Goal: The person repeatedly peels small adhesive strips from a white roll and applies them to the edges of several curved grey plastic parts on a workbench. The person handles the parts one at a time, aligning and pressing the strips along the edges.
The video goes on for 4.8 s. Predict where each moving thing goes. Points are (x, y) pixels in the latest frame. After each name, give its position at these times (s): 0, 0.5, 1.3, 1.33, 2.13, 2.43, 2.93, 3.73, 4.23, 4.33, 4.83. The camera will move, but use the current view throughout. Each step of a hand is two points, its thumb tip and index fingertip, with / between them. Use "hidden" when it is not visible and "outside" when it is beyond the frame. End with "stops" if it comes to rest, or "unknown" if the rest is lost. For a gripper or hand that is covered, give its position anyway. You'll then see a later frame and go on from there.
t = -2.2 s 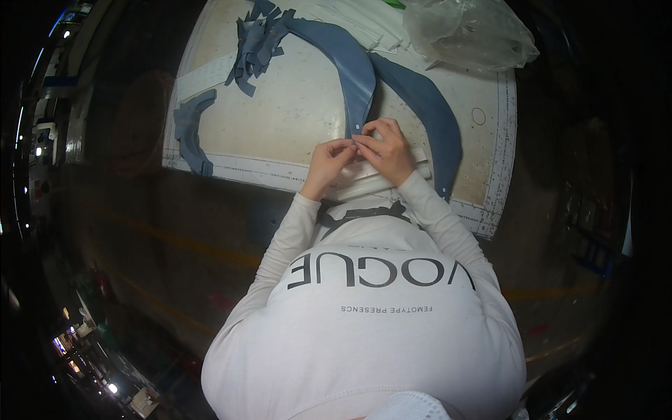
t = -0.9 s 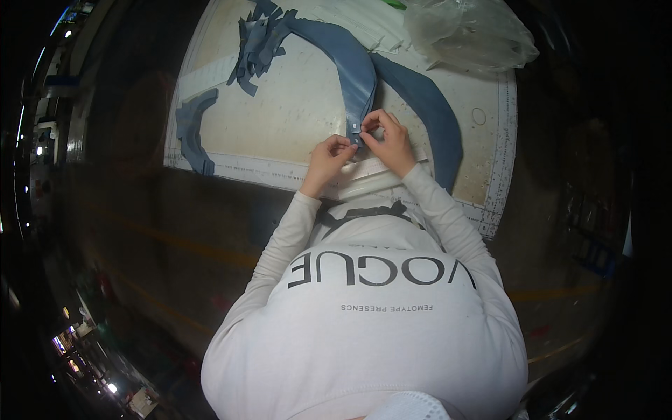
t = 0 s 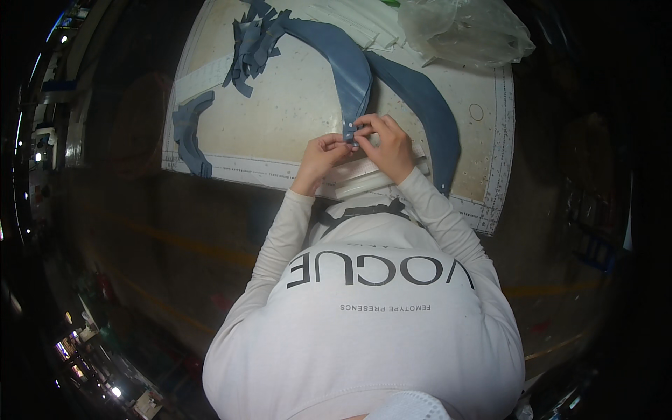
left hand: (348, 145)/(352, 139) (348, 130)/(354, 136) (347, 131)/(343, 92) (347, 133)/(353, 96) (343, 116)/(350, 107) (348, 114)/(349, 104) (342, 121)/(347, 109) (357, 128)/(353, 113) (343, 134)/(350, 117) (346, 138)/(353, 119) (349, 133)/(350, 121)
right hand: (360, 135)/(359, 123) (366, 132)/(371, 117) (361, 117)/(360, 109) (361, 118)/(360, 111) (360, 127)/(357, 116) (363, 116)/(364, 110) (359, 123)/(351, 113) (370, 112)/(377, 102) (362, 143)/(357, 137) (362, 141)/(355, 134) (379, 124)/(375, 115)

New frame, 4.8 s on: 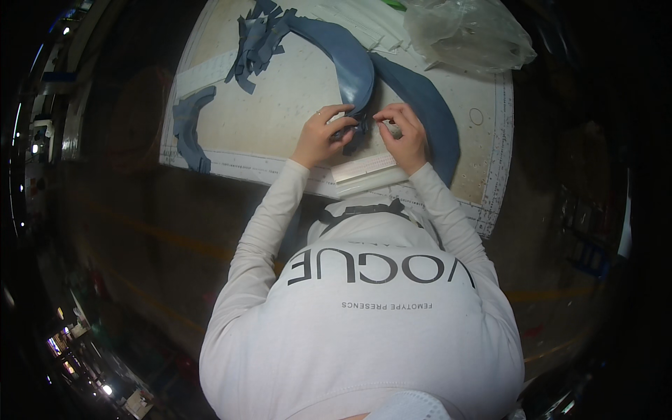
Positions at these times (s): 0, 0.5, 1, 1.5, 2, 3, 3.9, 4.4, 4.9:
curved blue-grey pieces: (353, 59) (353, 59) (353, 59) (353, 59) (353, 59) (354, 57) (428, 76) (430, 103) (429, 95)
white rolled sticker sheet: (372, 172) (372, 172) (372, 172) (372, 172) (372, 172) (372, 172) (372, 172) (372, 172) (376, 158)
left hand: (351, 133)/(353, 121) (337, 110)/(343, 108) (352, 125)/(352, 116) (345, 124)/(351, 115) (354, 142)/(356, 121) (345, 109)/(342, 101) (358, 36)/(351, 32) (333, 143)/(331, 138) (348, 153)/(350, 152)
right hand: (381, 124)/(378, 116) (361, 124)/(352, 117) (374, 118)/(374, 110) (362, 142)/(353, 136) (375, 125)/(373, 116) (378, 104)/(379, 90) (452, 145)/(460, 114) (452, 162)/(459, 142) (364, 154)/(361, 142)

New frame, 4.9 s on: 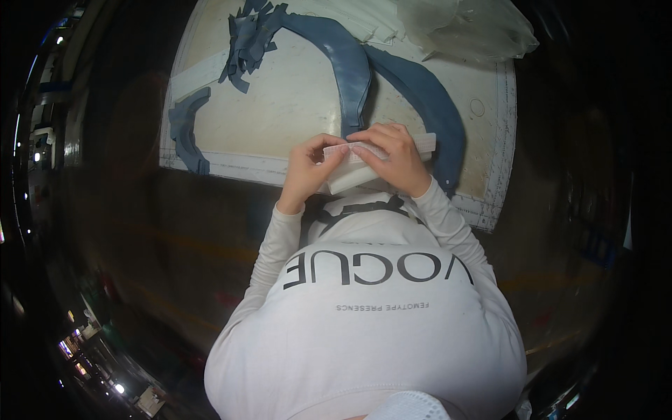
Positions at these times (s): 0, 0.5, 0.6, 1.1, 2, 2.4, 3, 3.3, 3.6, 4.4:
white rolled sticker sheet: (373, 155) (368, 153) (371, 153) (379, 152) (377, 164) (369, 174) stops
left hand: (343, 151)/(346, 149) (341, 143)/(345, 139) (342, 143)/(346, 139) (343, 139)/(350, 139) (341, 147)/(354, 150) (326, 136)/(331, 137) (348, 121)/(343, 124) (347, 120)/(341, 122) (352, 135)/(348, 136) (349, 130)/(344, 118)
right hand: (360, 151)/(356, 139) (364, 141)/(363, 133) (364, 141)/(365, 133) (363, 142)/(355, 122) (353, 148)/(340, 120) (369, 128)/(369, 116) (357, 124)/(359, 119) (358, 113)/(359, 109) (365, 127)/(367, 122) (366, 126)/(365, 121)

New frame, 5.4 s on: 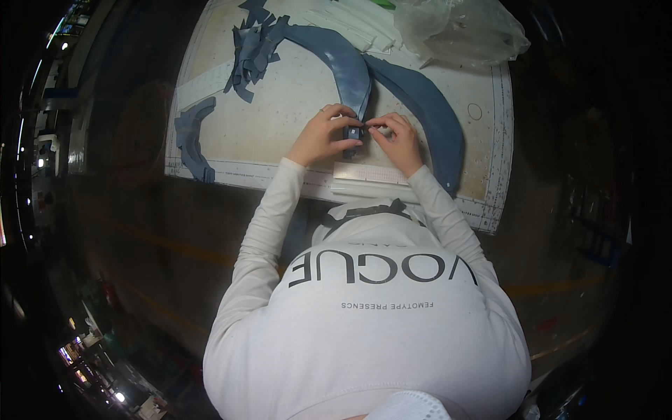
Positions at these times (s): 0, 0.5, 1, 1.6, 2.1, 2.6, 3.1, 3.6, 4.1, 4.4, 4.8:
left hand: (353, 140)/(358, 123) (344, 125)/(347, 121) (352, 128)/(351, 118) (347, 125)/(352, 118) (349, 133)/(351, 120) (346, 121)/(347, 118) (343, 122)/(344, 120) (344, 122)/(342, 118) (352, 141)/(352, 123) (353, 134)/(351, 122) (344, 121)/(350, 110)
right hand: (372, 132)/(373, 125) (359, 130)/(354, 120) (374, 127)/(376, 114) (372, 132)/(372, 121) (375, 129)/(376, 119) (365, 138)/(365, 126) (357, 128)/(359, 124) (360, 139)/(358, 130) (368, 134)/(361, 127) (379, 126)/(377, 115) (358, 145)/(354, 135)

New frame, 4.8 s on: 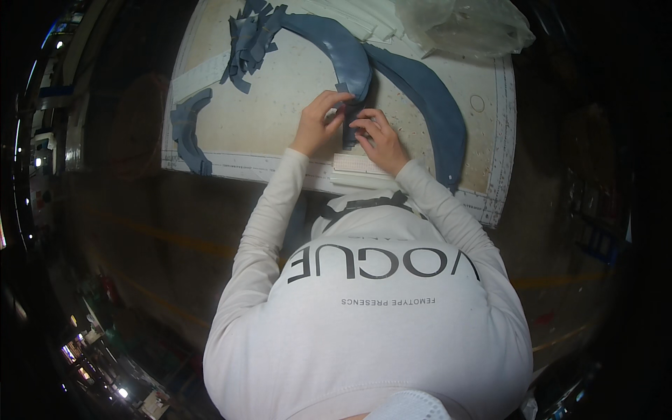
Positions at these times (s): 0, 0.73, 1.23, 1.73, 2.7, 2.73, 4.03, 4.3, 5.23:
left hand: (343, 112)/(350, 100) (349, 126)/(354, 119) (354, 143)/(352, 143) (354, 134)/(353, 134) (337, 113)/(323, 88) (340, 115)/(326, 87) (353, 120)/(352, 110) (344, 104)/(342, 98) (355, 138)/(357, 121)
right hand: (358, 136)/(354, 125) (359, 133)/(363, 119) (363, 131)/(368, 114) (359, 129)/(366, 113) (359, 117)/(365, 105) (360, 118)/(364, 106) (379, 105)/(380, 95) (365, 114)/(366, 105) (372, 116)/(380, 110)

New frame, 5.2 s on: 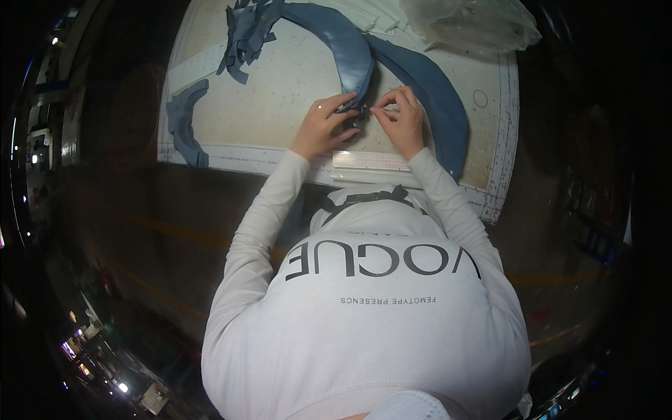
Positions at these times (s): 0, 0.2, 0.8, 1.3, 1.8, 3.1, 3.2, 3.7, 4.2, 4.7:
curved blue-grey pieces: (350, 45) (350, 45) (350, 44) (350, 41) (344, 37) (434, 90) (434, 88) (440, 81) (412, 60) (340, 134)
stack of curved blue-grey pieces: (426, 80) (426, 80) (426, 80) (426, 80) (426, 80) (434, 96) (436, 97) (443, 89) (410, 67) (340, 136)
left hand: (355, 130)/(358, 113) (350, 125)/(353, 112) (348, 118)/(346, 109) (338, 98)/(339, 91) (349, 96)/(348, 89) (408, 105)/(408, 113) (422, 97)/(422, 109) (448, 90)/(435, 90) (391, 42)/(408, 50) (309, 158)/(332, 140)
right hand: (374, 108)/(382, 103) (375, 106)/(381, 100) (358, 114)/(358, 107) (361, 108)/(353, 103) (381, 83)/(383, 58) (458, 135)/(471, 127) (461, 113)/(467, 105) (476, 103)/(479, 95) (446, 91)/(443, 80) (450, 59)/(367, 35)

